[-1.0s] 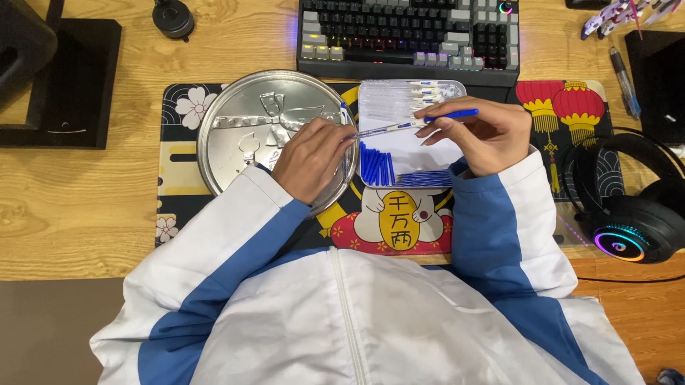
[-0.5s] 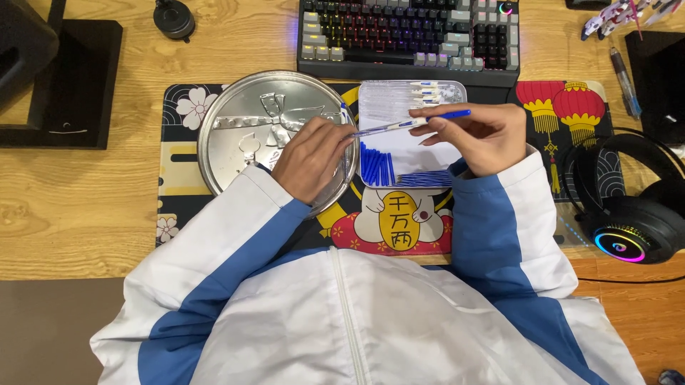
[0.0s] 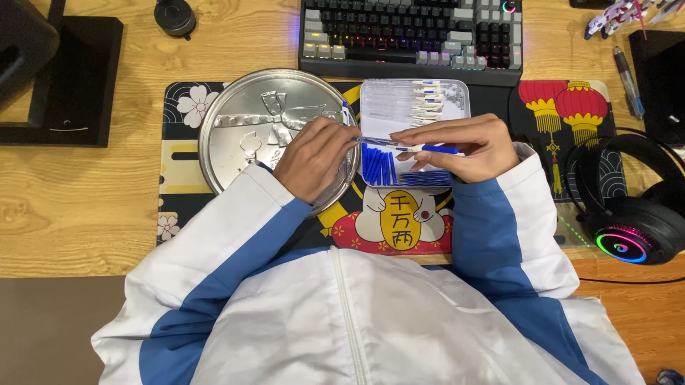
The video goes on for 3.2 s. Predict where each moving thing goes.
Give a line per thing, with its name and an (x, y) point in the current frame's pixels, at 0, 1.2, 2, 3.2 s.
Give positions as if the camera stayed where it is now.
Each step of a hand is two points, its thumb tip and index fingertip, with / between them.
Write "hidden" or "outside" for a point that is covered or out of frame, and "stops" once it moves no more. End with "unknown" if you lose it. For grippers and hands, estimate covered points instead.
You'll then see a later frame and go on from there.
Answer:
clear pen with white clip and blue plunger: (402, 145) (394, 144) (332, 107) (342, 126)
left hand: (352, 143)/(362, 133) (359, 149)/(369, 137) (332, 144)/(326, 107) (345, 158)/(337, 128)
right hand: (418, 156)/(407, 139) (397, 153)/(387, 141) (407, 118)/(400, 101) (410, 127)/(410, 122)

